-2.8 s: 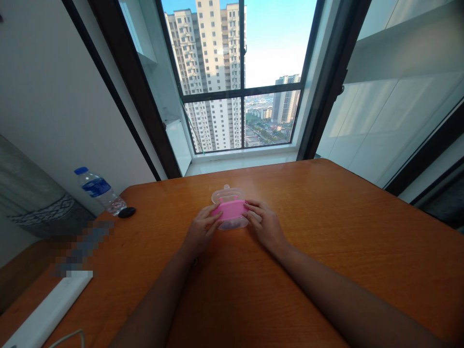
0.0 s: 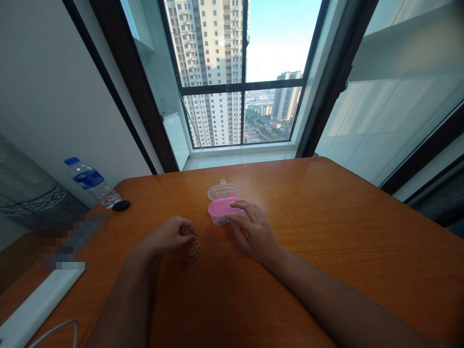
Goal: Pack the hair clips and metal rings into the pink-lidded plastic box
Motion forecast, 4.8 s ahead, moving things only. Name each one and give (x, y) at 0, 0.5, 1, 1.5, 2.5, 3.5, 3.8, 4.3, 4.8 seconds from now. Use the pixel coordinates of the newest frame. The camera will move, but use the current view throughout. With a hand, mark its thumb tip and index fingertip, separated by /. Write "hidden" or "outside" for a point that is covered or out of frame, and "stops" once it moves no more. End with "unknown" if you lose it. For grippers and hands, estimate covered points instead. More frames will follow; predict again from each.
left hand: (197, 238)/(194, 241) (196, 242)/(194, 246) (197, 251)/(198, 252) (219, 250)/(216, 252) (221, 220)/(219, 219) (229, 226)/(226, 225) (223, 222)/(221, 220) (185, 204)/(187, 217) (192, 229)/(190, 229)
right hand: (237, 225)/(226, 219) (237, 225)/(227, 219) (238, 225)/(227, 218) (225, 253)/(225, 246) (232, 226)/(232, 219) (231, 224)/(228, 222) (236, 220)/(231, 219) (241, 200)/(239, 201) (227, 209)/(223, 208)

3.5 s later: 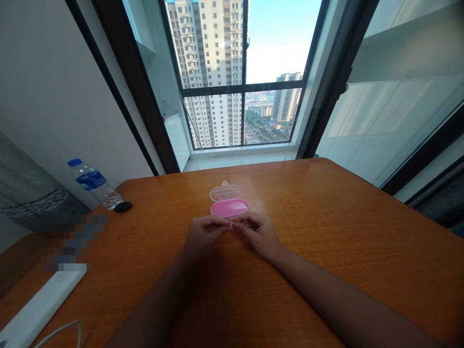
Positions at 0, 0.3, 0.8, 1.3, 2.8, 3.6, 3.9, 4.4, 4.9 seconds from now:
thin metal ring: (196, 241) (196, 241) (196, 241) (196, 241) hidden (229, 227) (230, 232) (232, 237) hidden
shiny metal ring: hidden hidden (194, 253) (194, 253) (225, 241) (238, 225) (233, 232) (234, 237) hidden
left hand: (232, 227)/(229, 226) (226, 223)/(223, 221) (187, 205)/(190, 218) (194, 230)/(192, 230) (207, 236)/(209, 236) (229, 230)/(221, 229) (234, 236)/(227, 236) (233, 241)/(229, 240) (199, 221)/(196, 224)
right hand: (234, 225)/(231, 223) (238, 221)/(234, 220) (243, 201)/(241, 203) (230, 210)/(226, 209) (227, 242)/(224, 242) (240, 228)/(240, 227) (235, 234)/(236, 235) (232, 240)/(233, 240) (246, 205)/(247, 208)

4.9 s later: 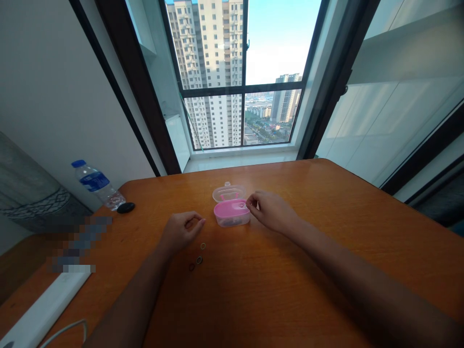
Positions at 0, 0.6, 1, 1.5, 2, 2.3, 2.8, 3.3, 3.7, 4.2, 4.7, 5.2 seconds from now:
thin gold-toned ring: (203, 246) hidden hidden hidden (233, 234) (235, 231) (239, 239) (239, 242) hidden hidden hidden hidden
silver band ring: (199, 259) (199, 259) (204, 256) (210, 251) (246, 225) (247, 224) (242, 238) (241, 243) hidden hidden hidden hidden
left hand: (204, 221)/(201, 225) (202, 242)/(201, 241) (203, 243)/(201, 248) (207, 232)/(205, 235) (234, 239)/(231, 234) (235, 235)/(230, 227) (239, 242)/(237, 235) (240, 246)/(239, 239) (214, 226)/(211, 222) (200, 228)/(193, 232) (204, 260)/(204, 260) (197, 252)/(194, 256)
right hand: (251, 205)/(251, 208) (227, 231)/(229, 235) (201, 259)/(203, 258) (215, 253)/(211, 254) (249, 227)/(249, 230) (250, 225)/(250, 229) (241, 238)/(242, 239) (242, 243)/(241, 245) (245, 211)/(244, 214) (234, 202)/(235, 206) (209, 269)/(209, 272) (195, 265)/(197, 265)

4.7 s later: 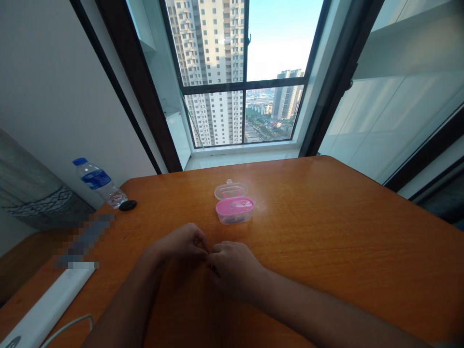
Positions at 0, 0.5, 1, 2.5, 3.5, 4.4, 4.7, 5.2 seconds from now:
pink oval insert tray: (234, 205) (234, 205) (234, 205) (234, 205) (234, 205) (235, 206) (240, 210) (241, 211)
black ring: (202, 257) (202, 257) (201, 258) (236, 228) hidden (223, 208) (226, 211) hidden
left hand: (206, 257)/(206, 257) (199, 249)/(196, 254) (203, 249)/(201, 253) (239, 227)/(234, 227) (228, 224)/(226, 229) (227, 221)/(213, 198) (229, 221)/(218, 199) (229, 223)/(218, 196)
right hand: (212, 267)/(211, 269) (198, 262)/(199, 262) (226, 253)/(225, 254) (251, 224)/(249, 228) (246, 222)/(243, 224) (251, 215)/(258, 189) (251, 224)/(259, 188) (253, 221)/(249, 196)

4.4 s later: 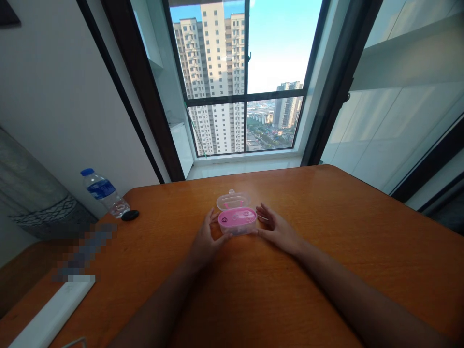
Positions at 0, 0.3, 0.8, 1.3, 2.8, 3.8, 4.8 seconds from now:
clear plastic box with hinged lid and pink handle: (238, 222) (242, 225) (243, 226) (241, 225) (257, 208) (307, 193) (307, 193)
pink oval insert tray: (237, 217) (241, 222) (243, 223) (242, 223) (257, 205) (308, 189) (308, 189)
left hand: (229, 233)/(215, 209) (231, 234)/(220, 210) (230, 236)/(219, 207) (229, 236)/(230, 214) (219, 229)/(215, 213) (219, 234)/(217, 221) (219, 234)/(217, 221)
right hand: (254, 227)/(260, 200) (253, 237)/(261, 199) (255, 234)/(251, 207) (253, 233)/(245, 220) (267, 218)/(259, 203) (251, 246)/(246, 223) unknown

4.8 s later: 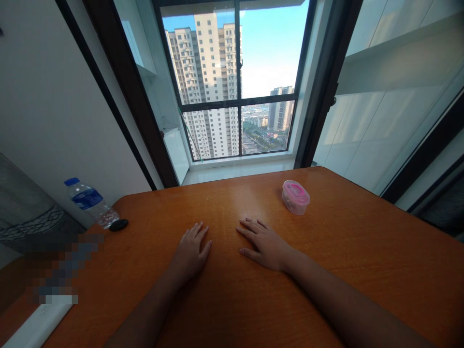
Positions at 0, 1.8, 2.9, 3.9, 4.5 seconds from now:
clear plastic box with hinged lid and pink handle: (295, 197) (295, 197) (295, 197) (252, 209) (228, 244)
pink oval insert tray: (296, 193) (296, 193) (296, 193) (252, 206) (228, 242)
left hand: (209, 242)/(208, 228) (209, 242)/(207, 228) (209, 242)/(208, 229) (209, 242)/(207, 226) (225, 258)/(222, 229)

